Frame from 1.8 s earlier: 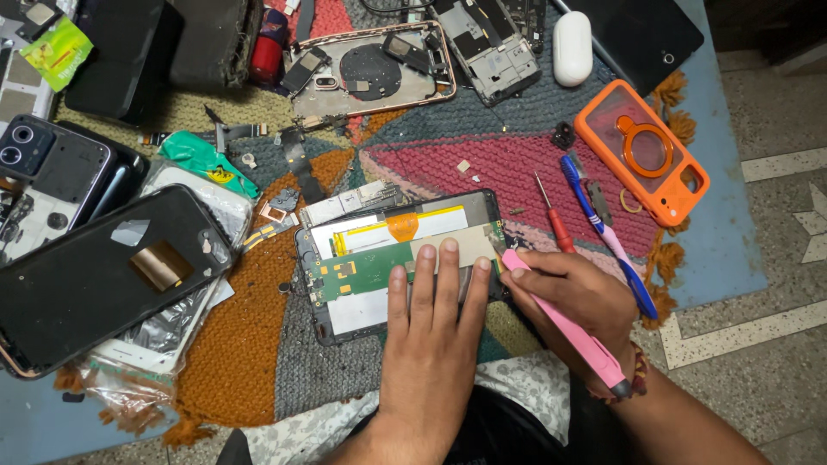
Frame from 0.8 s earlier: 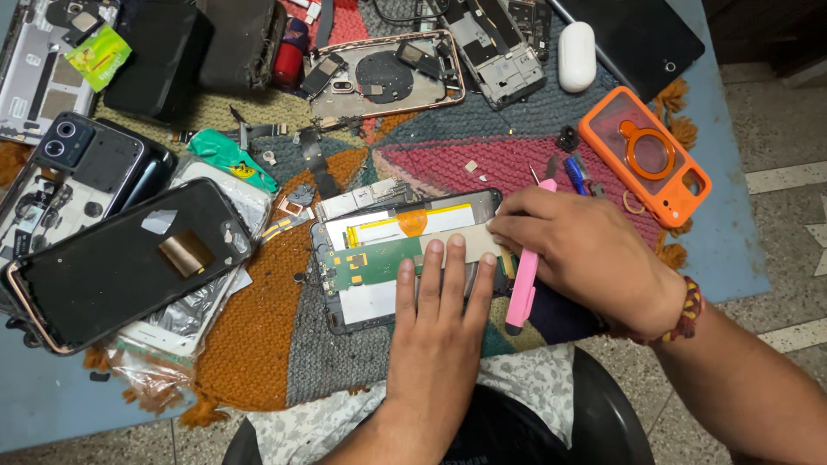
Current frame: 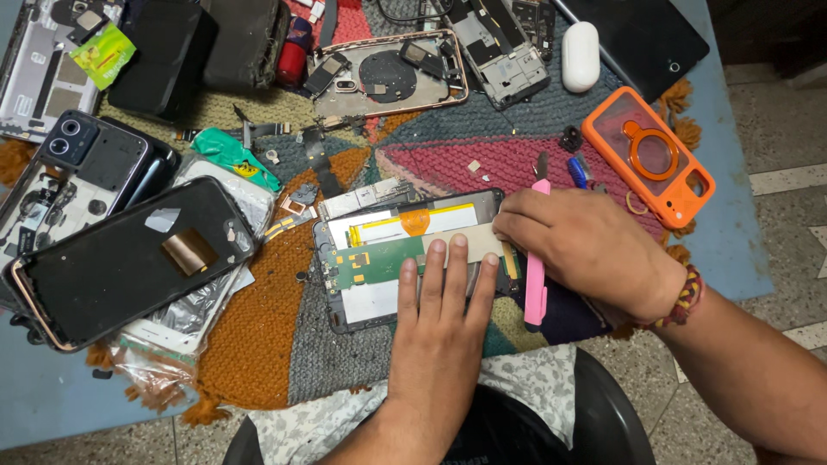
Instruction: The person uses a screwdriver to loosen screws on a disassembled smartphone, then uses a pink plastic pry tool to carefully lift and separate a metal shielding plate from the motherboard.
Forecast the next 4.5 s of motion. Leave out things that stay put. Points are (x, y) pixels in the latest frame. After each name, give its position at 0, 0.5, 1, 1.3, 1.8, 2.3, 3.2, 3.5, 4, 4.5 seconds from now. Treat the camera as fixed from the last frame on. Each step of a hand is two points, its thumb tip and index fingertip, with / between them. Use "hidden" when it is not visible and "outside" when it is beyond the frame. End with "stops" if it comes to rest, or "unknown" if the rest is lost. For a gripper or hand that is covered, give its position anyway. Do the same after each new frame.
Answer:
pink-handled blade tool: (536, 254) (531, 254) (525, 259) (523, 256) (526, 252) (575, 226) (582, 243) (593, 250) (683, 297) (619, 343)
left hand: (472, 316)/(487, 257) (472, 318)/(488, 258) (473, 317)/(486, 256) (472, 316)/(487, 257) (473, 316)/(489, 256) (475, 314)/(488, 255) (469, 318)/(489, 253) (487, 359)/(492, 257) (481, 363)/(449, 262) (454, 350)/(416, 265)
right hand: (518, 244)/(501, 226) (513, 238)/(501, 222) (506, 236)/(499, 217) (503, 233)/(499, 214) (505, 222)/(507, 210) (545, 195)/(553, 183) (558, 229)/(549, 208) (559, 239)/(557, 218) (645, 248)/(626, 228) (601, 323)/(553, 314)

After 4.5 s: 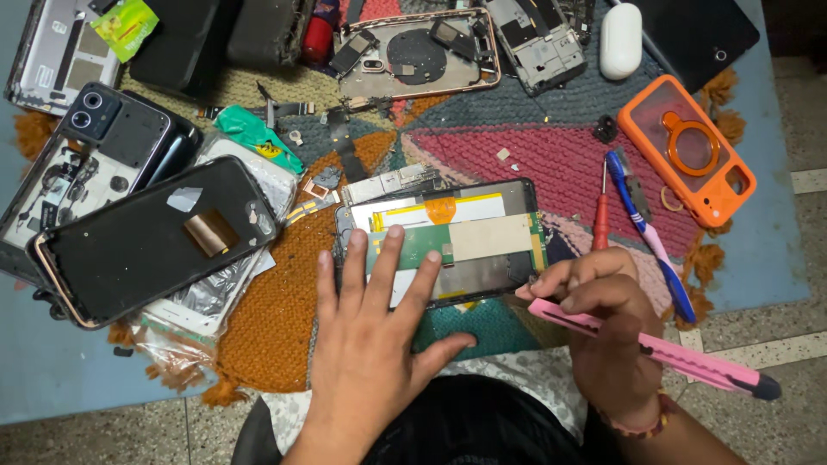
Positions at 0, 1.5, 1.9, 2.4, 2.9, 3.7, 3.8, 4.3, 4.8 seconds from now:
pink-handled blade tool: (643, 346) (514, 340) (510, 339) (494, 337) (524, 336) (528, 331) (528, 333) (516, 334) (502, 335)
right hand: (626, 325)/(573, 312) (477, 325)/(471, 309) (476, 325)/(469, 309) (471, 332)/(462, 318) (480, 314)/(476, 309) (478, 314)/(478, 305) (479, 315)/(478, 305) (476, 316)/(472, 305) (468, 317)/(462, 304)

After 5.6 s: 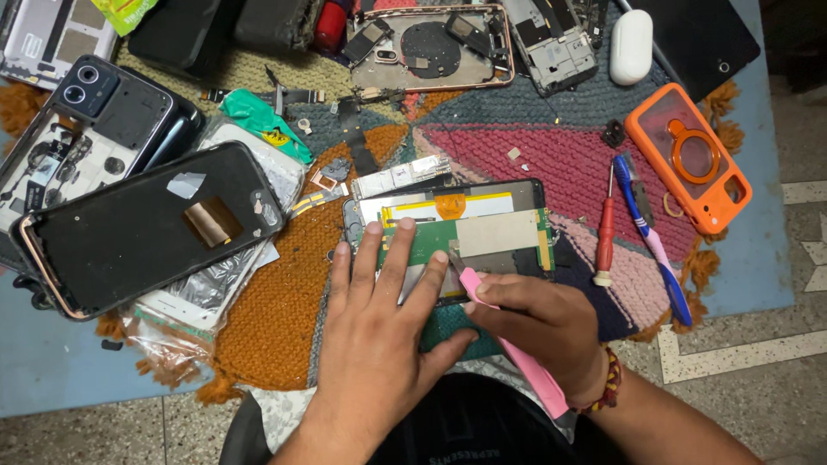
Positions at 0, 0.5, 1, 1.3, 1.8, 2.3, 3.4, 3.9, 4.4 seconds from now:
pink-handled blade tool: (513, 342) (523, 338) (527, 331) (523, 345) (523, 342) (492, 306) (476, 285) (478, 280) (502, 263)
left hand: (467, 340)/(441, 257) (468, 339)/(442, 258) (465, 338)/(442, 261) (466, 339)/(443, 259) (466, 339)/(442, 262) (467, 336)/(443, 259) (452, 345)/(444, 261) (448, 347)/(444, 262) (465, 335)/(443, 261)
right hand: (478, 322)/(475, 307) (479, 311)/(481, 308) (482, 303)/(484, 297) (476, 314)/(482, 314) (477, 312)/(480, 309) (469, 271)/(472, 253) (462, 268)/(473, 254) (463, 264)/(472, 249) (478, 245)/(489, 230)

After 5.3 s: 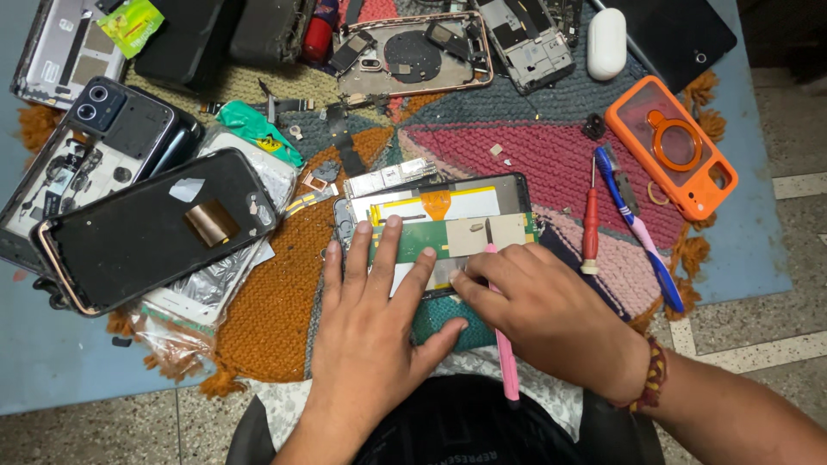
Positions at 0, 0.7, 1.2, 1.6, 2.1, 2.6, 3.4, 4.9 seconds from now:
pink-handled blade tool: (501, 320) (616, 304) (584, 350) (555, 335) (530, 337) (521, 337) (509, 344) (529, 343)
left hand: (458, 324)/(427, 250) (455, 325)/(432, 261) (465, 330)/(456, 287) (437, 285)/(427, 243) (427, 281)/(427, 242) stops
right hand: (483, 308)/(457, 281) (642, 282)/(565, 275) (568, 335)/(522, 324) (490, 306)/(511, 297) (474, 305)/(498, 296) (468, 305)/(493, 298) (465, 309)/(479, 309) (483, 305)/(506, 308)

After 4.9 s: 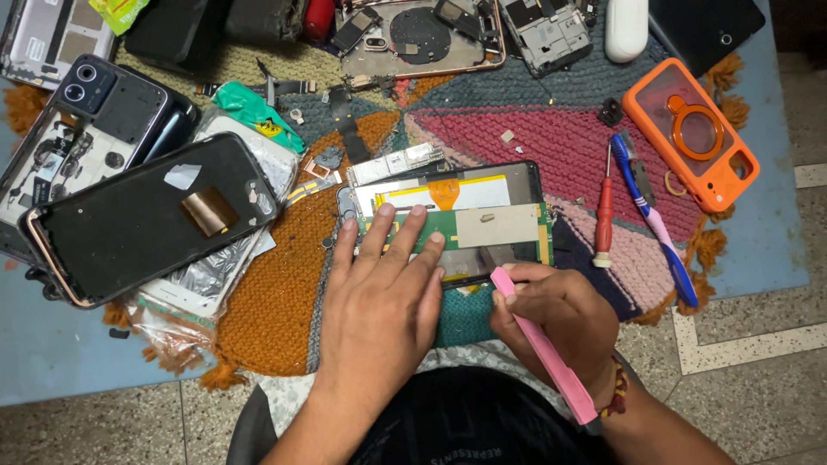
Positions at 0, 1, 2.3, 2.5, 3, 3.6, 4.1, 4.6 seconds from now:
pink-handled blade tool: (540, 342) (568, 340) (603, 333) (611, 329) (574, 341) (541, 332) (539, 330) (530, 334)
right hand: (492, 301)/(516, 306) (516, 297)/(542, 298) (551, 286)/(578, 291) (558, 282)/(584, 287) (516, 307)/(544, 305) (483, 298)/(505, 298) (482, 296)/(505, 294) (476, 299)/(497, 299)

